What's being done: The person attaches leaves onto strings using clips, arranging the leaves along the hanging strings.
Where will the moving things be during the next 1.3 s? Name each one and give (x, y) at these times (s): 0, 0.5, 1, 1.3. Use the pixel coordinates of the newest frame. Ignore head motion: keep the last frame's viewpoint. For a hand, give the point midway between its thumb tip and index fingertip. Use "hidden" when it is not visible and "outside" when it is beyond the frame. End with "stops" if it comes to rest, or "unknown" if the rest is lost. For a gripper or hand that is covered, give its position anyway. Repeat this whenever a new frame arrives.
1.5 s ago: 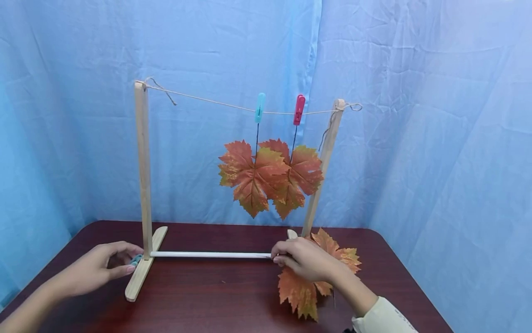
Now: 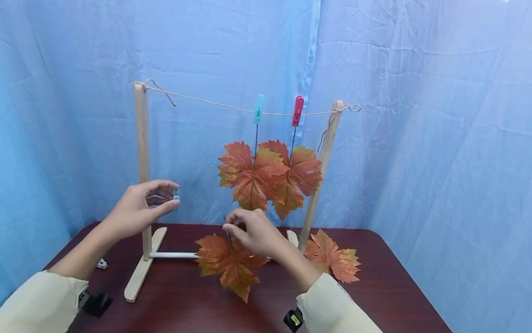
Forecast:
orange maple leaf: (231, 263) (222, 246) (215, 236) (212, 224)
teal clothespin: (176, 197) (180, 179) (183, 155) (188, 138)
left hand: (187, 195) (189, 175) (191, 151) (195, 133)
right hand: (229, 227) (220, 214) (212, 201) (211, 189)

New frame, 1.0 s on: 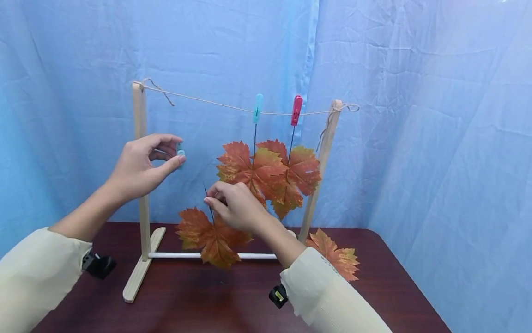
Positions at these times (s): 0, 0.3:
orange maple leaf: (214, 236) (211, 224)
teal clothespin: (181, 154) (186, 138)
left hand: (189, 151) (194, 133)
right hand: (211, 201) (210, 189)

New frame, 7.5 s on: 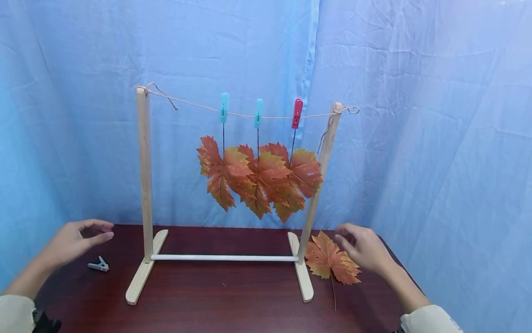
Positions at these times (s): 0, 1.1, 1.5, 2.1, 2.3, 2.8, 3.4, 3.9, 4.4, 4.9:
orange maple leaf: (331, 259) (328, 255) (337, 256) (337, 256) (336, 259) (332, 276) (321, 291) (304, 288) (281, 288) (253, 286)
white clothespin: (100, 265) (100, 265) (99, 265) (102, 264) (104, 263) (102, 261) (110, 254) (116, 251) (123, 245) (137, 240)
left hand: (122, 229) (113, 260) (110, 260) (108, 261) (110, 259) (110, 255) (116, 249) (122, 247) (131, 239) (146, 235)
right hand: (338, 235) (333, 281) (334, 283) (330, 278) (326, 277) (314, 273) (299, 264) (286, 258) (264, 252) (241, 247)

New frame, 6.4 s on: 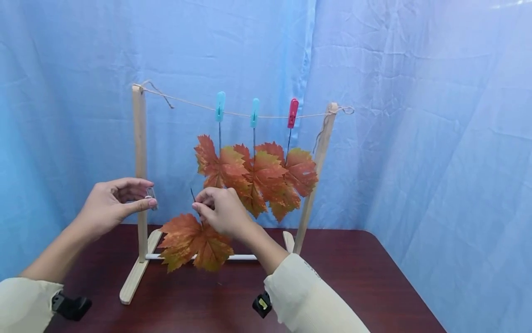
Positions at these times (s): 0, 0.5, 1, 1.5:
orange maple leaf: (196, 243) (187, 229) (181, 209) (177, 196)
white clothespin: (151, 197) (147, 171) (151, 138) (156, 108)
left hand: (161, 193) (156, 163) (159, 129) (163, 97)
right hand: (199, 205) (193, 190) (189, 169) (187, 154)

